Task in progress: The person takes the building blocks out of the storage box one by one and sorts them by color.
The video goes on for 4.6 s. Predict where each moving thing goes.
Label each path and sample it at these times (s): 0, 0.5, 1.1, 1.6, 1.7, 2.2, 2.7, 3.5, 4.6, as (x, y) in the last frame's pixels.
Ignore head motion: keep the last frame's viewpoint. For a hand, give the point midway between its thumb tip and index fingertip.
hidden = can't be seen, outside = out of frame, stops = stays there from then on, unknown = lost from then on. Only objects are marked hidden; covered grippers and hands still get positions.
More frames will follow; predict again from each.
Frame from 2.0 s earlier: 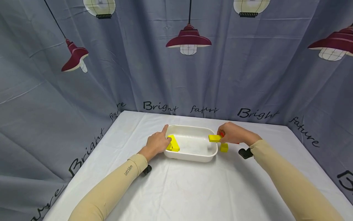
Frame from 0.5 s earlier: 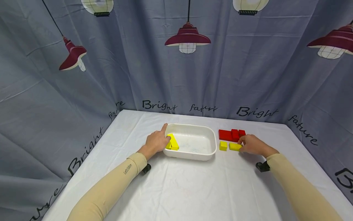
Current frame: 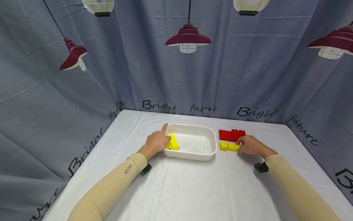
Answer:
right hand: (242, 149) (238, 144) (225, 141) (213, 136) (210, 135) (196, 137) (188, 140) (184, 145) (185, 145)

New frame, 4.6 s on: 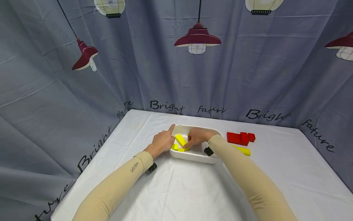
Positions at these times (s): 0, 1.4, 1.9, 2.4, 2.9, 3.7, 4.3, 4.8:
long yellow rectangular block: (181, 141) (192, 139) (205, 137) (218, 136) (232, 139) (249, 146) (256, 150) (263, 154)
right hand: (192, 147) (204, 140) (216, 139) (229, 139) (243, 142) (260, 148) (268, 152) (275, 156)

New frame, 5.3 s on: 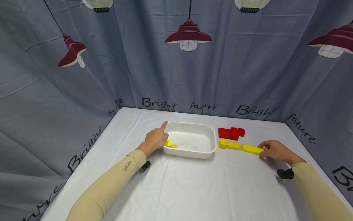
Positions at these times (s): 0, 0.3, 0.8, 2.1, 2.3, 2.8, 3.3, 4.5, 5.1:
right hand: (264, 152) (264, 152) (258, 148) (224, 139) (218, 138) (207, 136) (197, 138) (184, 141) (180, 144)

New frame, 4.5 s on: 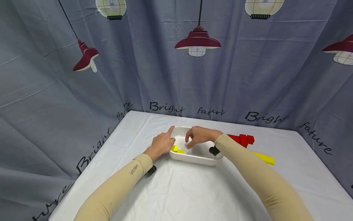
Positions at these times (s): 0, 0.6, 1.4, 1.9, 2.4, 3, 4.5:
yellow cube: (181, 152) (181, 152) (179, 151) (182, 150) (181, 150) (185, 150) (211, 147)
right hand: (191, 146) (187, 149) (185, 151) (186, 150) (187, 152) (190, 150) (217, 148)

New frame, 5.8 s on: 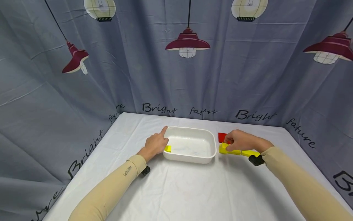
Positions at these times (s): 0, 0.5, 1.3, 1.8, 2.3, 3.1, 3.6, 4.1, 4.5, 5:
yellow cube: (225, 148) (226, 154) (225, 156) stops
right hand: (231, 149) (231, 155) (229, 157) (229, 156) (223, 149) (207, 142) (200, 141) (189, 142) (184, 143) (179, 145)

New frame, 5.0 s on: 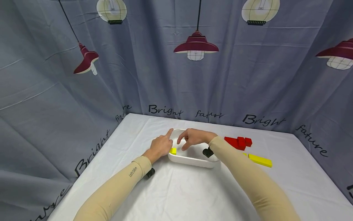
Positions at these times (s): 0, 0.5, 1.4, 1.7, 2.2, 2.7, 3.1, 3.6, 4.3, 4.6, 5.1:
yellow cube: (173, 151) (173, 151) (173, 151) (173, 152) (173, 152) (177, 151) (182, 149) (191, 145) (209, 144) (216, 145) (229, 148)
right hand: (185, 148) (182, 149) (179, 153) (179, 153) (179, 153) (183, 152) (188, 148) (197, 145) (215, 145) (222, 146) (236, 149)

